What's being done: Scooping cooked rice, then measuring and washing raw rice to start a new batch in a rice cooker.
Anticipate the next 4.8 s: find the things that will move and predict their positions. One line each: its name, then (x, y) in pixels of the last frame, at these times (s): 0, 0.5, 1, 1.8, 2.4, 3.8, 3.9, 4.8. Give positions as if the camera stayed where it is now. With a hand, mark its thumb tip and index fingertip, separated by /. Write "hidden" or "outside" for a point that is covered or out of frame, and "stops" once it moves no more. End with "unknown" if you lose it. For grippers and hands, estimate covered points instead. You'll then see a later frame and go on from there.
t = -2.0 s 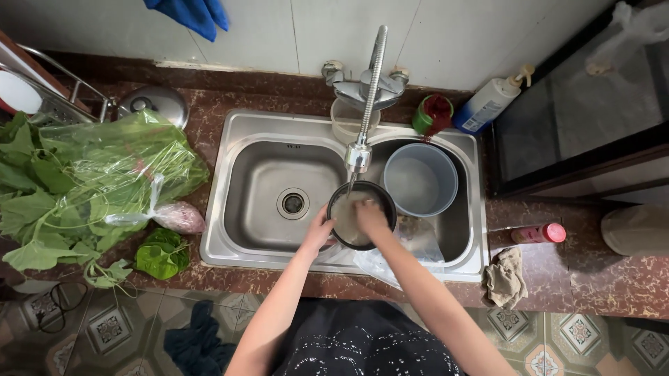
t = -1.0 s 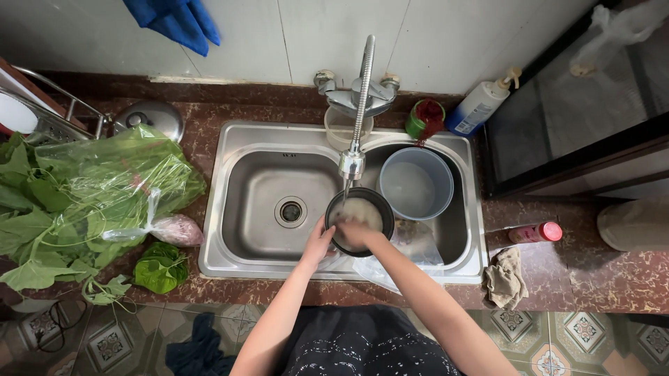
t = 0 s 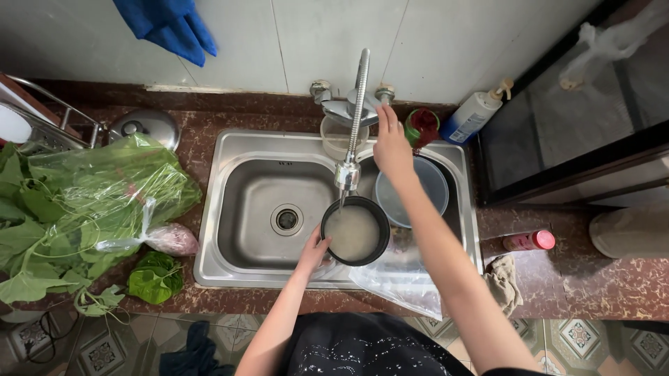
right hand: (379, 143)/(379, 108) (357, 241)/(358, 235) (353, 241)/(342, 221) (342, 242)/(340, 233) (339, 247)/(332, 235) (348, 241)/(348, 239) (345, 248)/(339, 240) (351, 245)/(353, 244)

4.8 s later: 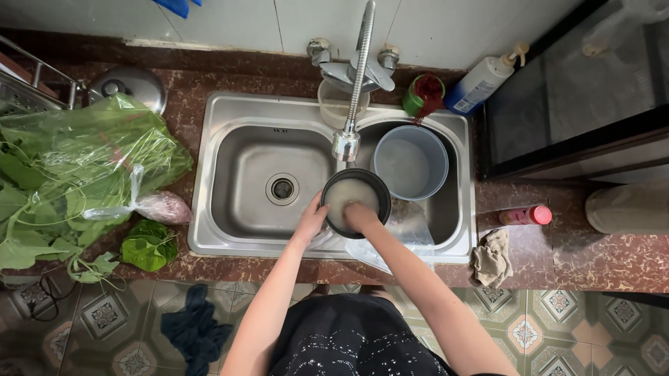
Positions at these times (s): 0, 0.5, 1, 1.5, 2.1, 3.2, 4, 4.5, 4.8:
dark rice cooker inner pot: (355, 203) (356, 202) (355, 201) (356, 202) (358, 202) (356, 201) (357, 202) (370, 196) (426, 193)
left hand: (328, 205)/(326, 188) (329, 205)/(326, 188) (328, 204)/(325, 187) (329, 205)/(325, 188) (330, 206)/(326, 189) (328, 206)/(325, 189) (329, 208)/(324, 190) (329, 186)/(339, 180) (360, 178)/(387, 182)
right hand: (348, 216)/(350, 214) (345, 213)/(348, 210) (356, 207)/(354, 205) (357, 208)/(354, 203) (353, 213)/(349, 209) (353, 200)/(351, 195) (381, 199)/(388, 183) (399, 209)/(405, 189) (463, 198)/(468, 178)

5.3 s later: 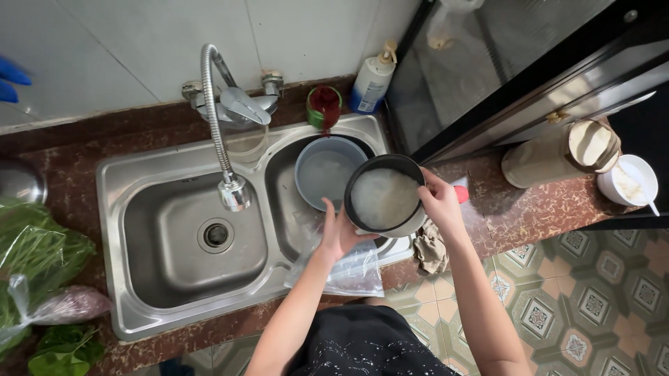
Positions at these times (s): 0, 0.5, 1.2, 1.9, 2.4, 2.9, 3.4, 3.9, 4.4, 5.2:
dark rice cooker inner pot: (387, 195) (393, 192) (396, 189) (395, 190) (395, 192) (394, 191) (394, 193) (394, 194) (376, 197) (265, 219)
left hand: (322, 199)/(358, 193) (331, 195)/(365, 189) (336, 194)/(371, 188) (337, 197)/(373, 191) (338, 198)/(376, 193) (340, 198)/(380, 196) (350, 199)/(381, 198) (363, 208)/(383, 205) (352, 217)/(354, 197) (246, 250)/(227, 220)
right hand: (420, 191)/(414, 166) (424, 183)/(419, 159) (426, 178)/(419, 155) (420, 178)/(416, 157) (419, 178)/(417, 157) (414, 178)/(415, 156) (410, 179)/(410, 156) (407, 180)/(404, 156) (410, 193)/(407, 172) (289, 85)/(278, 83)

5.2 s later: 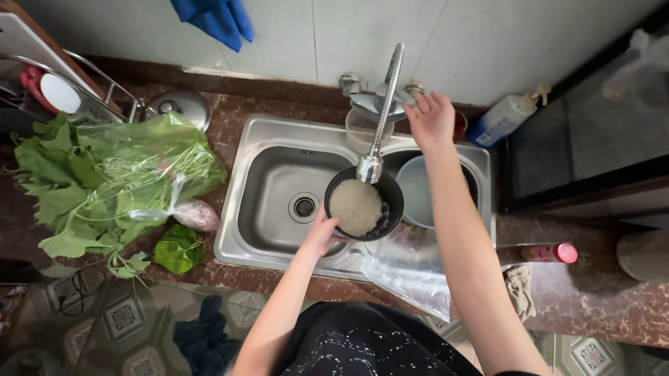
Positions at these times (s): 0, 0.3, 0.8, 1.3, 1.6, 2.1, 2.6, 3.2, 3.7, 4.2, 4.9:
dark rice cooker inner pot: (364, 203) (365, 206) (365, 226) stops
left hand: (340, 223)/(331, 192) (341, 223)/(335, 192) (341, 236)/(339, 207) (337, 237)/(335, 208) stops
right hand: (435, 95)/(420, 92) (426, 125)/(419, 120) (363, 213)/(357, 200) (365, 220)/(360, 212) (358, 240)/(349, 240) (371, 240)/(366, 240) (364, 232)/(364, 229) (350, 230)/(350, 228) (361, 227)/(360, 224) (395, 138)/(388, 108) (352, 235)/(346, 231)

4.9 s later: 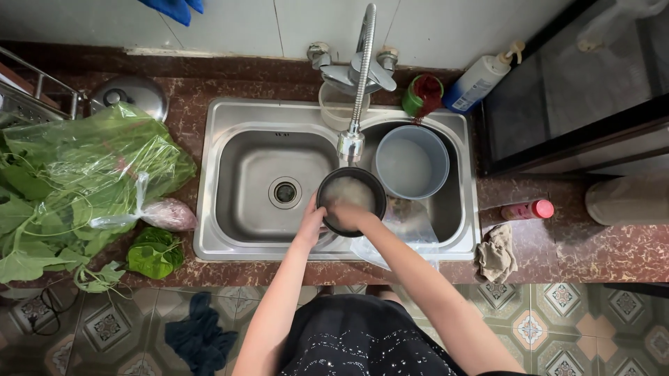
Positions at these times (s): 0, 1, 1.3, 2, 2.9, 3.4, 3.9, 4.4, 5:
dark rice cooker inner pot: (351, 202) (345, 204) (309, 209) (98, 124) outside outside outside outside (260, 150)
blue towel: (174, 7) (174, 7) (174, 7) (174, 7) outside outside outside outside outside
left hand: (325, 212)/(321, 187) (326, 217)/(320, 202) (284, 224)/(285, 208) (41, 157)/(76, 153) outside outside outside outside (162, 130)/(200, 99)
right hand: (340, 213)/(333, 210) (371, 217)/(370, 208) (355, 223)/(349, 210) (205, 69)/(204, 59) outside outside outside outside (310, 192)/(299, 178)

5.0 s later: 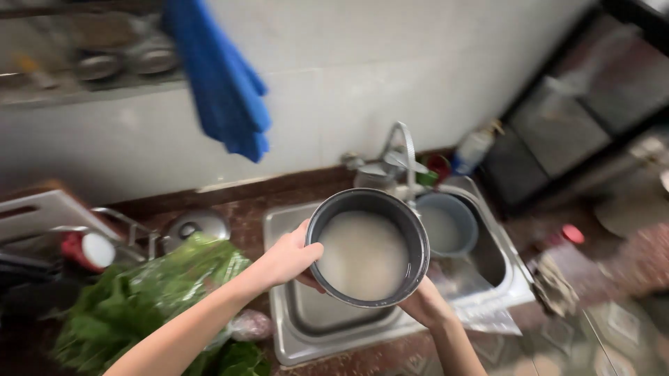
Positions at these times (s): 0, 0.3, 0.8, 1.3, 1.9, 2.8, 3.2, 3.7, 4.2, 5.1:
dark rice cooker inner pot: (367, 248) (465, 283) outside outside outside outside outside outside outside outside
left hand: (317, 249)/(325, 220) (434, 277)/(438, 244) (666, 319)/(656, 289) outside outside outside outside outside outside outside
right hand: (408, 273)/(388, 265) (494, 315)/(474, 299) outside outside outside outside outside outside outside outside

